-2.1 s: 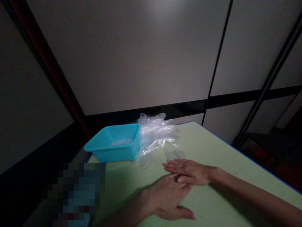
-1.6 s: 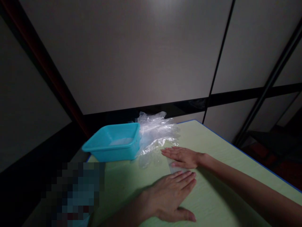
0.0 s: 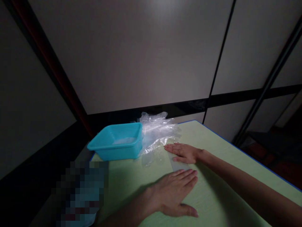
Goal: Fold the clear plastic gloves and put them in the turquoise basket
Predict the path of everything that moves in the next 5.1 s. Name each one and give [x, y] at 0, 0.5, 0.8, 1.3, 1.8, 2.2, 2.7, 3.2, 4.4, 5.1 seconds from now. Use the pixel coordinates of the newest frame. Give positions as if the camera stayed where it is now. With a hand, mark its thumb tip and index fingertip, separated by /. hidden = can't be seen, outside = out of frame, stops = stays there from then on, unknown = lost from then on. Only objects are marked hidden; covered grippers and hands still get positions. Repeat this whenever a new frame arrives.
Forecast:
folded clear plastic glove: [179, 165] [178, 161] [178, 160] [182, 163] [182, 165] [182, 165] [182, 165] [182, 164] [180, 158] [178, 157]
left hand: [201, 219]/[199, 179] [201, 219]/[198, 180] [201, 218]/[199, 179] [185, 185]/[190, 169] [179, 181]/[182, 168] [181, 183]/[182, 170] [180, 182]/[182, 172] [181, 188]/[181, 172] [172, 164]/[174, 154] [172, 162]/[165, 146]
right hand: [174, 160]/[164, 149] [189, 162]/[179, 156] [189, 163]/[179, 157] [191, 161]/[181, 155] [197, 179]/[194, 181] [196, 177]/[199, 180] [195, 176]/[200, 180] [198, 175]/[194, 178] [187, 161]/[187, 155] [183, 154]/[185, 148]

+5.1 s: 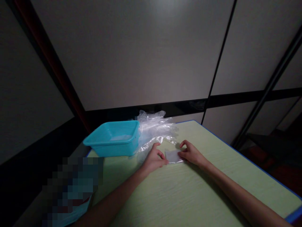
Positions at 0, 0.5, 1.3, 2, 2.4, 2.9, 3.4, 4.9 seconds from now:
left hand: [168, 162]/[162, 145] [168, 162]/[162, 145] [164, 160]/[166, 152] [177, 178]/[173, 156] unknown
right hand: [179, 154]/[181, 148] [180, 151]/[179, 147] [171, 175]/[169, 151] [174, 175]/[171, 153] unknown

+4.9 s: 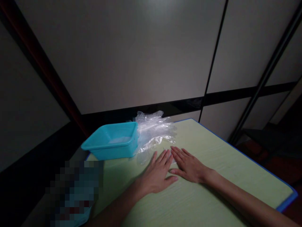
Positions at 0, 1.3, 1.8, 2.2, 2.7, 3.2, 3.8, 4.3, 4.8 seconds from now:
right hand: [171, 174]/[170, 152] [174, 173]/[172, 147] [181, 161]/[182, 165] [181, 162]/[178, 164] [178, 152]/[177, 147] [175, 157]/[172, 153] [175, 158]/[174, 154] [176, 160]/[172, 151] [177, 160]/[174, 154]

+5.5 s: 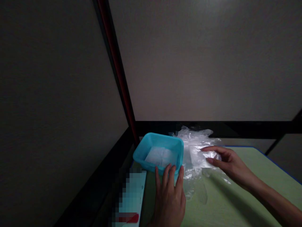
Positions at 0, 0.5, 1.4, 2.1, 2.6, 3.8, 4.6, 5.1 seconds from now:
folded clear plastic glove: [203, 156] [159, 158] [156, 160] [156, 160] [156, 158] [160, 152] stops
left hand: [178, 188]/[184, 168] [175, 200]/[183, 182] [174, 202]/[183, 182] [176, 202]/[184, 183] [175, 204]/[184, 182] [177, 197]/[184, 178] [174, 181]/[180, 165] [188, 206]/[203, 197]
right hand: [206, 158]/[201, 151] [168, 152]/[164, 155] [156, 155]/[146, 149] [157, 152]/[149, 155] [164, 165]/[156, 169] [171, 149]/[166, 150] [190, 162]/[184, 157] [206, 163]/[202, 159]

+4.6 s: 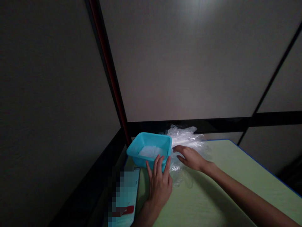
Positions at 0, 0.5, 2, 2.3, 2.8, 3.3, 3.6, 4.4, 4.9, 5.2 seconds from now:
clear plastic glove: hidden [186, 154] outside outside [231, 222] outside outside [230, 221] [229, 217] [230, 218]
left hand: [165, 172]/[170, 158] [177, 191]/[190, 182] [187, 178]/[188, 180] [195, 188]/[193, 183] [197, 198]/[194, 184] [193, 194]/[197, 188] [201, 205]/[200, 184] [201, 211]/[196, 184] [198, 209]/[193, 181] [201, 212]/[192, 181]
right hand: [179, 155]/[173, 152] [192, 156]/[189, 152] [217, 194]/[208, 189] [213, 225]/[197, 186] [220, 194]/[213, 169] [212, 217]/[199, 182] [211, 221]/[198, 182] [219, 205]/[208, 176] [225, 193]/[217, 170] [222, 190]/[216, 167]

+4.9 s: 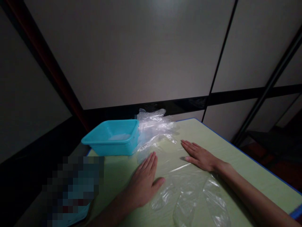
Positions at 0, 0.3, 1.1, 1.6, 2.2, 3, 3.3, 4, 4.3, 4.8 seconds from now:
left hand: [162, 179]/[159, 157] [163, 181]/[158, 158] [164, 181]/[158, 157] [166, 177]/[159, 156] [179, 204]/[166, 167] [183, 214]/[166, 170] [181, 216]/[169, 171] [183, 217]/[166, 170] [181, 217]/[169, 169] outside/[232, 200]
right hand: [185, 160]/[181, 144] [182, 158]/[179, 141] [183, 161]/[179, 145] [184, 159]/[181, 143] [186, 158]/[181, 142] [179, 163]/[175, 143] [169, 203]/[159, 164] [196, 166]/[187, 148] [196, 165]/[188, 147] unknown

